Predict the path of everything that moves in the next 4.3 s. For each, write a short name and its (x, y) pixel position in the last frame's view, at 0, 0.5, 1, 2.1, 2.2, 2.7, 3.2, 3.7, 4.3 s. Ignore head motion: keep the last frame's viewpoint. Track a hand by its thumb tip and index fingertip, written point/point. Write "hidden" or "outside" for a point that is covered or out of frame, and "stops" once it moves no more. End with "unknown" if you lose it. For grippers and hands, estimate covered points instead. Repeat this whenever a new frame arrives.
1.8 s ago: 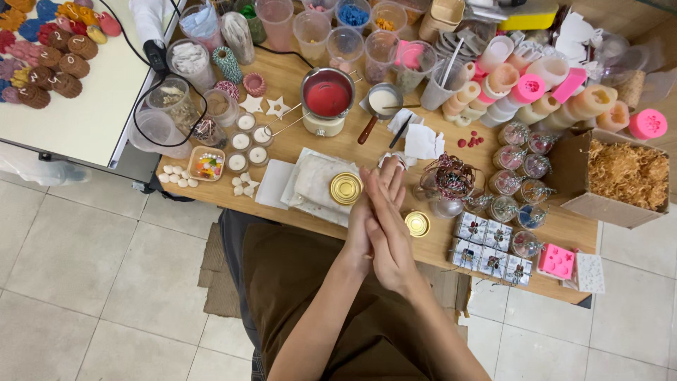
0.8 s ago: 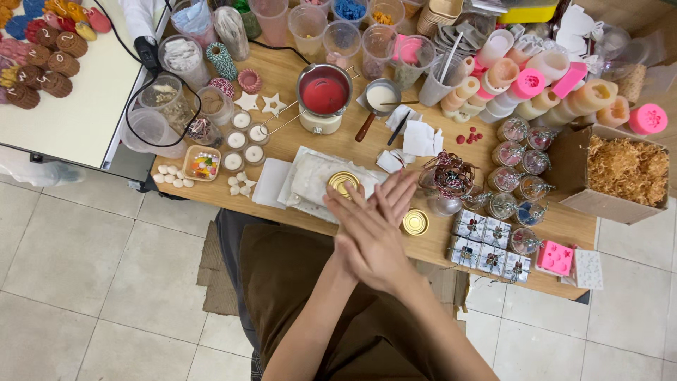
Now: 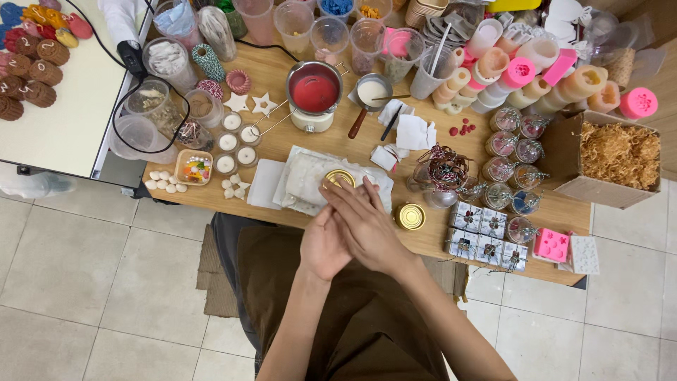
wad of tan shredded paper: hidden (352, 230) (325, 209) (336, 187) (337, 185) (340, 185) (342, 182) (345, 174) (333, 183)
left hand: (329, 197)/(364, 187) (346, 206)/(367, 198) (315, 180)/(343, 168) (334, 191)/(335, 186) (335, 195)/(335, 189) (338, 198)/(337, 187) (331, 188)/(326, 178) (324, 184)/(306, 164) (323, 214)/(320, 205)
right hand: (335, 219)/(322, 191) (351, 207)/(338, 174) (336, 213)/(333, 178) (345, 205)/(345, 179) (345, 206)/(344, 177) (348, 195)/(347, 185) (349, 188)/(348, 181) (350, 179)/(353, 169) (337, 185)/(347, 172)

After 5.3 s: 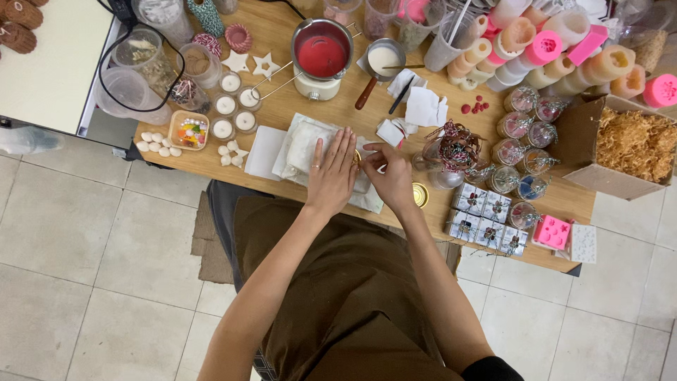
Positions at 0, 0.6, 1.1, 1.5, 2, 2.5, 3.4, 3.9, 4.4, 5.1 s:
left hand: (356, 165)/(351, 134) (347, 175)/(334, 142) (348, 198)/(344, 165) (347, 197)/(345, 166) (336, 198)/(335, 175) (349, 198)/(358, 164) (348, 193)/(356, 164) (348, 193)/(358, 165) (348, 192)/(359, 171) (346, 195)/(354, 162)
right hand: (365, 162)/(367, 149) (377, 176)/(377, 162) (358, 185)/(357, 163) (356, 187)/(357, 166) (380, 181)/(385, 157) (371, 183)/(367, 157) (365, 178)/(371, 171) (364, 164)/(377, 153) (367, 162)/(379, 150) (363, 195)/(359, 180)

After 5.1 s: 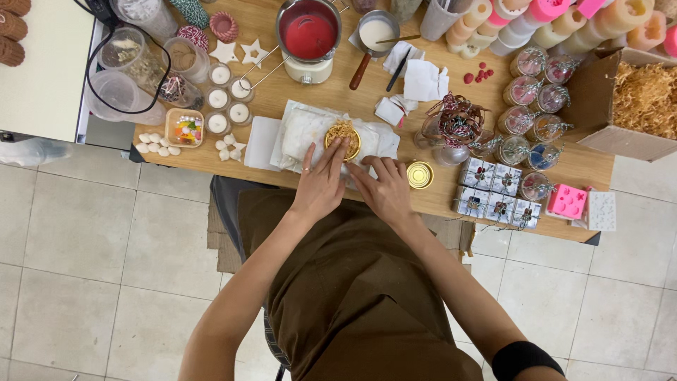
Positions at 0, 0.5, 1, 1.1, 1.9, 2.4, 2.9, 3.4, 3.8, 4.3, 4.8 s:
right hand: (355, 178)/(349, 163) (354, 170)/(349, 154) (364, 156)/(359, 146) (369, 156)/(365, 147) (350, 172)/(355, 145) (374, 145)/(363, 118) (371, 153)/(354, 132) (366, 157)/(353, 134) (369, 165)/(362, 133) (362, 163)/(352, 137) (371, 161)/(361, 137)

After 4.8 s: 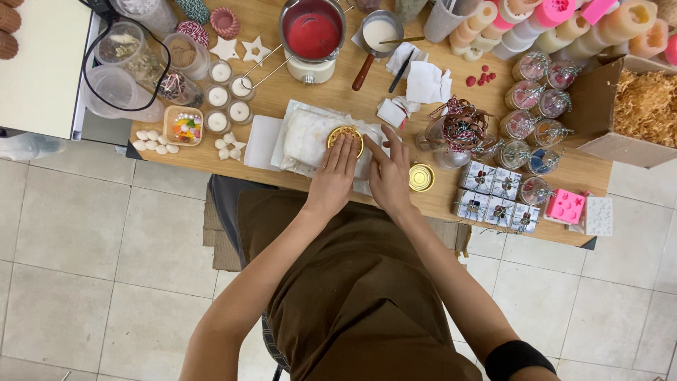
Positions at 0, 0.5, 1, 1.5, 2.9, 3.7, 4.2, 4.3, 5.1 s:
left hand: (346, 178)/(352, 142) (348, 178)/(352, 142) (347, 175)/(351, 141) (345, 174)/(351, 142) (363, 153)/(322, 115) (357, 174)/(346, 141) (354, 175)/(345, 144) (355, 175)/(345, 144) (358, 180)/(348, 146)
right hand: (376, 160)/(366, 137) (371, 159)/(360, 134) (379, 147)/(364, 119) (372, 149)/(356, 128) (378, 141)/(364, 107) (370, 155)/(357, 125) (366, 166)/(351, 130) (371, 158)/(354, 128) (364, 163)/(354, 129)

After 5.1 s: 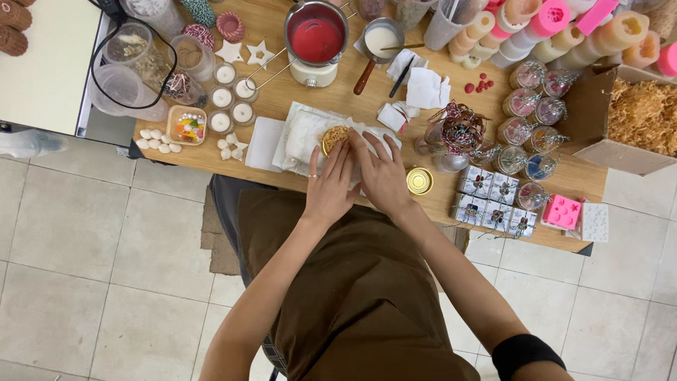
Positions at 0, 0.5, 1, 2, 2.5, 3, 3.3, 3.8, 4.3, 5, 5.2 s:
left hand: (358, 183)/(350, 150) (356, 178)/(349, 153) (354, 170)/(316, 145) (354, 171)/(342, 145) (353, 177)/(340, 148) (356, 180)/(338, 143) (353, 181)/(342, 145) (351, 187)/(342, 146) (350, 181)/(343, 144) (356, 186)/(346, 138) (357, 183)/(335, 128)
right hand: (365, 166)/(356, 133) (367, 162)/(360, 122) (373, 151)/(368, 114) (365, 167)/(352, 137) (361, 171)/(348, 142) (374, 173)/(359, 138) (362, 176)/(353, 139) (359, 174)/(352, 138) (365, 171)/(355, 143) (358, 188)/(364, 156) (360, 187)/(372, 155)

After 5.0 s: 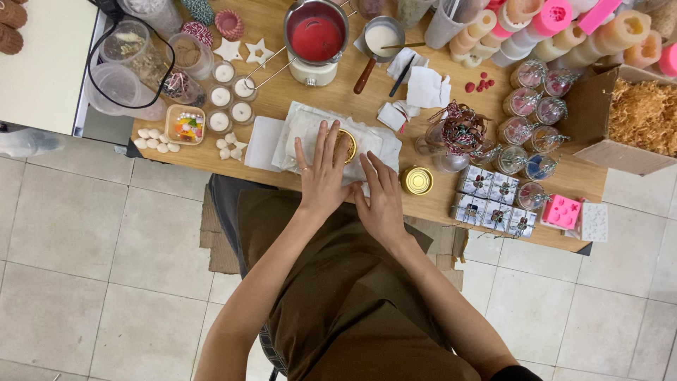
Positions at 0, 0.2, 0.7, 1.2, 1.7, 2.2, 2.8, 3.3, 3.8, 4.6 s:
left hand: (356, 185)/(345, 136) (356, 181)/(334, 127) (333, 162)/(305, 140) (344, 165)/(325, 138) (342, 170)/(329, 138) (345, 163)/(328, 140) (341, 168)/(322, 151) (341, 171)/(328, 153) (340, 166)/(316, 121) (339, 160)/(323, 125)
right hand: (357, 187)/(364, 155) (360, 186)/(371, 153) (365, 154)/(363, 122) (356, 157)/(339, 130) (351, 161)/(342, 135) (362, 146)/(347, 123) (353, 151)/(334, 135) (350, 152)/(339, 137) (375, 141)/(372, 122) (364, 159)/(366, 131)

